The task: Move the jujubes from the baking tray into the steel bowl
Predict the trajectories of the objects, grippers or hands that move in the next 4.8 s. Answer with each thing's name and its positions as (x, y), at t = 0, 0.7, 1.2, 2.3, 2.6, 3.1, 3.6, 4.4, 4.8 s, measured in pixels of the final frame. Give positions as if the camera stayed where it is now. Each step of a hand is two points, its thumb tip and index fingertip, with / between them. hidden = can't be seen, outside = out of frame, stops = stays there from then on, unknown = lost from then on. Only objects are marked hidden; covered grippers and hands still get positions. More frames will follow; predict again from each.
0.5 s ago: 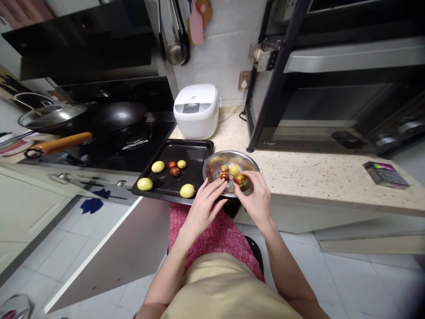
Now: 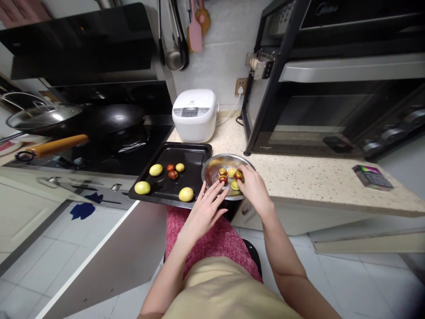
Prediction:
dark red jujube: (173, 175) (173, 175) (171, 175) (221, 182) (222, 185) stops
left hand: (226, 209)/(232, 188) (226, 209)/(232, 187) (173, 179)/(178, 169) (221, 187)/(224, 181) (220, 190)/(223, 182) (224, 188)/(229, 180) (205, 194)/(212, 185) (178, 175)/(186, 169) (180, 172)/(187, 169)
right hand: (242, 179)/(236, 172) (236, 186)/(230, 182) (235, 203)/(229, 193) (238, 203)/(230, 193) (238, 201)/(230, 193) (238, 201)/(231, 192) stops

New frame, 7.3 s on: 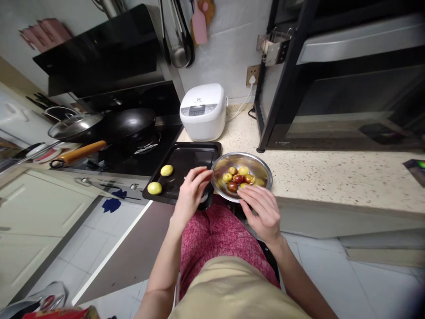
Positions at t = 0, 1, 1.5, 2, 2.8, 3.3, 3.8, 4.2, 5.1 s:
red jujube: (207, 175) (242, 184) (237, 191) stops
large yellow jujube: (192, 190) (192, 190) (192, 190) (192, 190) (192, 186) (222, 177) (230, 174) stops
left hand: (205, 181)/(213, 172) (229, 201)/(233, 190) (230, 202)/(233, 191) (225, 200)/(230, 189) (197, 188)/(194, 178) (225, 183)/(227, 171) (231, 181)/(236, 169) (232, 181)/(236, 166) (163, 188)/(156, 180)
right hand: (242, 200)/(236, 193) (244, 188)/(238, 180) (242, 195)/(236, 192) (239, 200)/(233, 193) (242, 198)/(238, 191) stops

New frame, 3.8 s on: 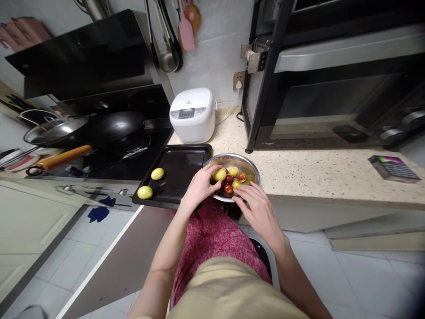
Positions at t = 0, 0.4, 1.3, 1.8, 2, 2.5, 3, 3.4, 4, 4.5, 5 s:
large yellow-green jujube: (145, 192) (145, 192) (146, 192) (147, 189) (165, 184) (230, 193) (241, 175) (236, 170) stops
left hand: (221, 181)/(225, 169) (222, 181)/(225, 167) (154, 192)/(147, 184) (154, 189)/(147, 179) (172, 184)/(167, 174) (232, 203)/(235, 185) (228, 203)/(225, 182) (226, 203)/(224, 181) (226, 203)/(224, 181) (176, 178)/(170, 163) (162, 178)/(161, 168)
right hand: (234, 198)/(231, 192) (234, 198)/(230, 192) (233, 199)/(229, 193) (232, 197)/(227, 191) (231, 196)/(226, 191) (228, 199)/(229, 182) (238, 180)/(242, 168) (235, 173)/(236, 163) (234, 172)/(236, 163) (238, 182)/(238, 172) (240, 183)/(238, 176)

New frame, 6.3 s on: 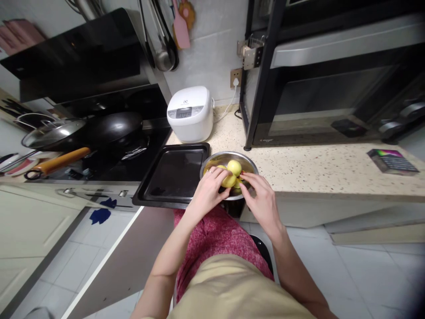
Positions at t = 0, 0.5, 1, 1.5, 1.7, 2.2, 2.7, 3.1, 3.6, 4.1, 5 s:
large yellow jujube: (229, 180) (231, 181) (235, 186) (235, 186) (235, 187) (233, 186) (229, 181) stops
left hand: (229, 187)/(233, 177) (232, 187)/(236, 179) (234, 192)/(236, 178) (223, 179)/(226, 166) (223, 178)/(225, 165) (223, 177)/(228, 167) (220, 175)/(224, 164) (220, 173)/(224, 161) (217, 173)/(224, 161) (217, 178)/(223, 163) (225, 191)/(231, 175)

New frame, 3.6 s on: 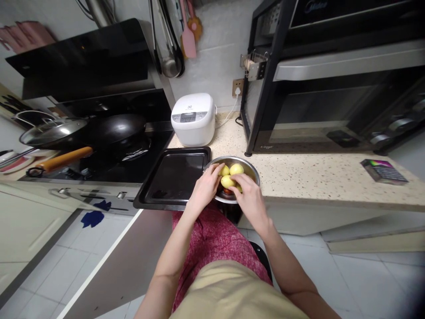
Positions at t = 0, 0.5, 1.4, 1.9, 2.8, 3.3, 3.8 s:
left hand: (220, 176)/(227, 165) (220, 182)/(226, 168) (228, 195)/(234, 179) (232, 199)/(235, 179) (231, 202)/(235, 182) (222, 206)/(224, 185) (193, 204)/(191, 187)
right hand: (233, 185)/(226, 181) (235, 185)/(230, 181) (234, 186)/(228, 181) (243, 190)/(237, 186) (241, 193)/(236, 189) (246, 194)/(241, 191) (256, 189)/(260, 183)

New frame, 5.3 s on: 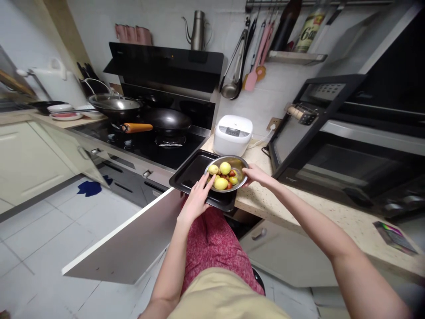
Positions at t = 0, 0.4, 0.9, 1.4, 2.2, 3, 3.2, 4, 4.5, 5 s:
steel bowl: (227, 174) (224, 173) (223, 171) (226, 170) (234, 167) (257, 172) (264, 187) (267, 191) stops
red jujube: (229, 185) (228, 184) (228, 181) (226, 184) (227, 186) (225, 199) (225, 199) (228, 199) (242, 199) (255, 206)
large yellow jujube: (213, 169) (211, 178) (210, 179) (209, 180) stops
large yellow-green jujube: (225, 167) (217, 170) (214, 170) (207, 171) (197, 162) stops
left hand: (210, 201)/(216, 175) (206, 201)/(219, 180) (206, 202)/(219, 180) (206, 203)/(217, 181) (207, 202)/(218, 182) (218, 210)/(219, 182) (222, 204)/(225, 189) (225, 201)/(235, 193) (243, 206)/(244, 190) (258, 214)/(253, 197)
right hand: (239, 174)/(237, 175) (236, 168)/(235, 170) (234, 161)/(235, 164) (238, 160)/(238, 164) (243, 156)/(243, 158) (276, 174)/(276, 176) (280, 192)/(283, 197) (294, 198)/(293, 194) (263, 214)/(258, 203) (255, 214)/(254, 199)

